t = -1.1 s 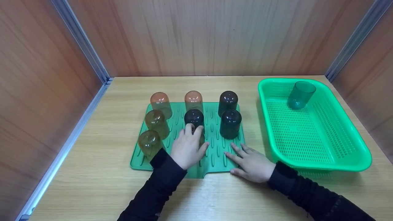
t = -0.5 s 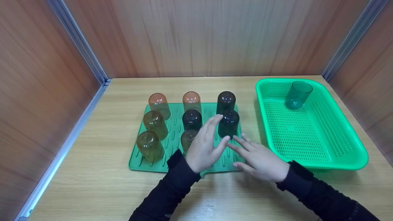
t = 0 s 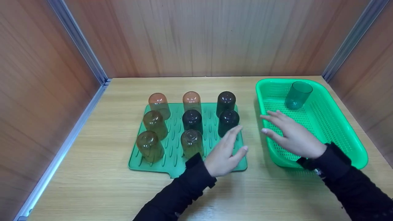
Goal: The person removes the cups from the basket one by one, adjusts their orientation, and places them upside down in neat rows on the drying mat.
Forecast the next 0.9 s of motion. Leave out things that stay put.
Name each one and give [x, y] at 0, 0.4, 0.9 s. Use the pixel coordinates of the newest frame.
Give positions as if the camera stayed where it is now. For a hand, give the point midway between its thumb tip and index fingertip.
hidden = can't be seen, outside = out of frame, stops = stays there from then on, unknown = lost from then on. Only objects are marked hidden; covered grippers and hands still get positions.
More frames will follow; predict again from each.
left hand: [242, 135] [259, 139] [274, 138]
right hand: [258, 124] [272, 101] [287, 84]

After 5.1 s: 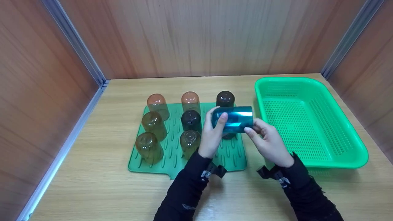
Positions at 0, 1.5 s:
translucent teal cup: [233, 120] [235, 146]
left hand: [219, 110] [240, 140]
right hand: [241, 126] [242, 170]

